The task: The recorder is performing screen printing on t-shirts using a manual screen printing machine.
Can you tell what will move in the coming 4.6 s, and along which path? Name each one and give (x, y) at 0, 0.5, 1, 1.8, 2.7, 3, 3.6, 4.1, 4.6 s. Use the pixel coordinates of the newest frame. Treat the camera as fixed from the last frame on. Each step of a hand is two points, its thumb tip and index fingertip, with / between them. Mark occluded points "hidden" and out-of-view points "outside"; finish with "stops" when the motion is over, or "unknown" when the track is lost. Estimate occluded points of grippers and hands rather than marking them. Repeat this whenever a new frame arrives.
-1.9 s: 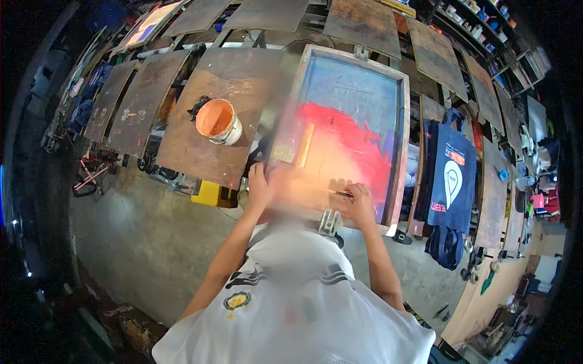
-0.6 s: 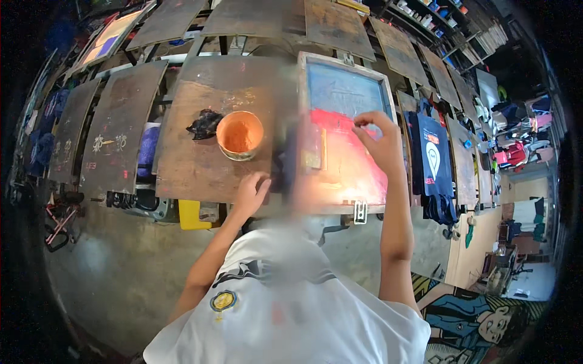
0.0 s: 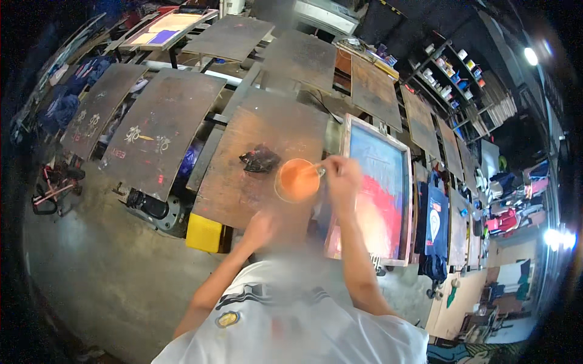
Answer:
thin ink stirring spatula: (310, 173) (314, 171) (310, 176) (319, 173) (313, 173) (312, 169) (311, 175) (309, 176) (315, 184)
left hand: (278, 223)/(277, 217) (288, 228)/(286, 223) (278, 227)/(277, 222) (286, 221)/(286, 214) (278, 216)/(278, 211) (276, 216)/(275, 211) (278, 219)/(277, 213) (277, 207)/(268, 182) (293, 207)/(293, 171)
right hand: (327, 165)/(331, 161) (313, 161)/(317, 158) (307, 178)/(311, 174) (321, 176)/(326, 175) (314, 171)/(319, 170) (323, 156)/(327, 157) (315, 174)/(320, 174) (313, 175)/(318, 175) (320, 182)/(326, 182)

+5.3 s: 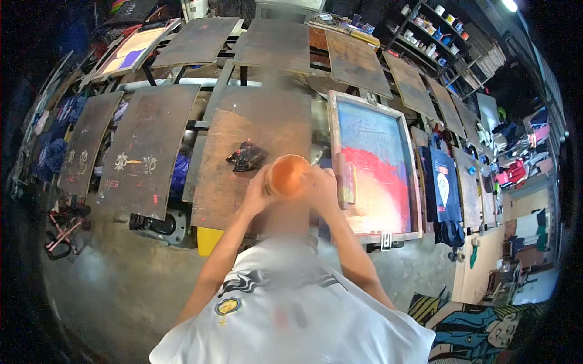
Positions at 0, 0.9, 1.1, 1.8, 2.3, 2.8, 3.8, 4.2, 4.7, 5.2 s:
left hand: (288, 198)/(275, 164) (286, 198)/(270, 164) (285, 198)/(268, 164) (286, 197)/(274, 165) (288, 197)/(275, 165) (288, 199)/(274, 165) (291, 199)/(274, 164) (290, 198)/(272, 171) (275, 213)/(272, 211) (328, 213)/(327, 210)
right hand: (303, 176)/(307, 174) (307, 171)/(311, 170) (302, 175)/(307, 173) (297, 182)/(300, 182) (298, 177)/(301, 176) (302, 166)/(307, 168) (301, 171)/(304, 171) (308, 171)/(313, 167) (345, 189)/(355, 182) (352, 189)/(355, 182)

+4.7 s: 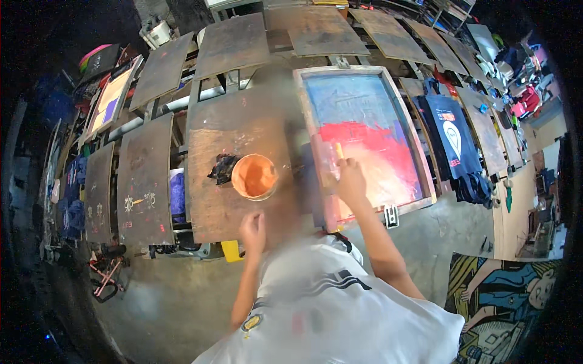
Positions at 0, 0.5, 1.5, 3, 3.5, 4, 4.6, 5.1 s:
wooden squeegee with yellow blade: (332, 164) (332, 166) (363, 213) (361, 205) (362, 201) (365, 198) (365, 194) (370, 197)
left hand: (262, 216)/(261, 214) (312, 203)/(312, 200) (354, 232)/(351, 218) (349, 224)/(349, 205) (352, 221)/(351, 203) (357, 222)/(355, 205) (364, 220)/(358, 202) (360, 218)/(358, 200)
right hand: (328, 172)/(337, 161) (343, 167)/(344, 159) (380, 217)/(373, 209) (377, 206)/(370, 198) (377, 201)/(370, 194) (381, 201)/(372, 194) (381, 195)/(370, 187) (386, 198)/(378, 190)

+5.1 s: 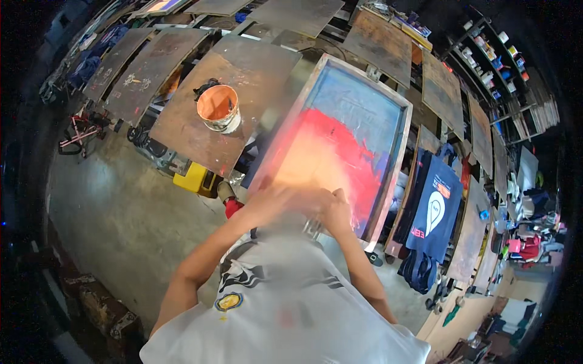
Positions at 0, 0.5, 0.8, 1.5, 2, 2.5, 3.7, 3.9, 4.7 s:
wooden squeegee with yellow blade: (307, 197) (308, 200) (309, 192) (310, 195) (314, 195) (314, 199) (298, 201) (294, 190) (292, 199)
left hand: (284, 208)/(293, 191) (287, 214)/(296, 198) (286, 211)/(292, 192) (311, 219)/(310, 189) (310, 219)/(308, 192) (307, 219)/(308, 193) (281, 216)/(293, 196) (274, 200)/(286, 184) (268, 202)/(282, 194)
right hand: (321, 210)/(318, 197) (321, 211)/(321, 197) (325, 203)/(321, 190) (333, 185)/(319, 182) (333, 183)/(320, 181) (334, 186)/(319, 183) (324, 202)/(315, 191) (315, 199)/(310, 185) (308, 211)/(308, 202)

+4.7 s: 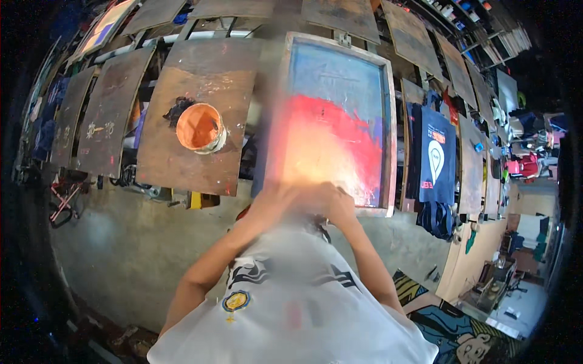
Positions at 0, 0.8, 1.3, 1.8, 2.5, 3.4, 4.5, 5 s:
wooden squeegee with yellow blade: (305, 193) (305, 197) (307, 193) (326, 187) (331, 176) (320, 168) (308, 169) (307, 172)
left hand: (283, 204)/(295, 191) (287, 206)/(297, 191) (292, 208)/(303, 191) (322, 212)/(323, 189) (344, 195)/(328, 179) (341, 184)/(321, 166) (331, 184)/(310, 169) (331, 191)/(310, 173)
right hand: (324, 199)/(321, 191) (320, 199)/(320, 190) (324, 196)/(323, 186) (346, 182)/(338, 176) (338, 158)/(327, 158) (323, 144)/(312, 152) (317, 142)/(302, 150) (316, 148)/(301, 154)

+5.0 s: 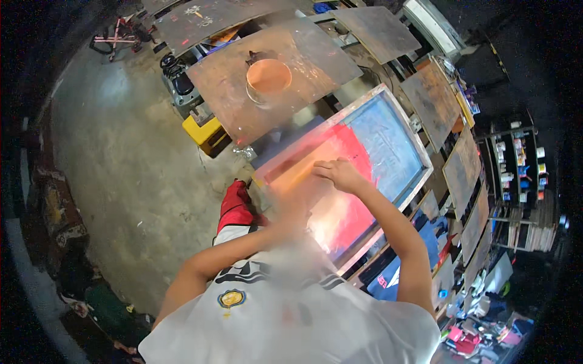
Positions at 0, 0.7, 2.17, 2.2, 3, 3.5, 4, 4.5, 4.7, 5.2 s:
wooden squeegee with yellow blade: (306, 187) (309, 203) (324, 193) (327, 197) (311, 175) (333, 220) (306, 170) (335, 230) (327, 208) (328, 189)
left hand: (310, 216)/(309, 187) (290, 200)/(308, 195) (325, 174)/(334, 181) (329, 179)/(337, 186) (306, 160)/(319, 164) (336, 206)/(342, 212) (302, 155)/(315, 158) (339, 216)/(349, 221) (330, 196)/(340, 201) (328, 171)/(338, 176)
right hand: (328, 177)/(314, 171) (317, 225)/(324, 212) (311, 209)/(318, 213) (314, 213)/(320, 219) (302, 196)/(309, 195) (316, 232)/(325, 236) (294, 189)/(304, 190) (321, 242)/(328, 247) (310, 222)/(319, 225) (314, 207)/(323, 208)

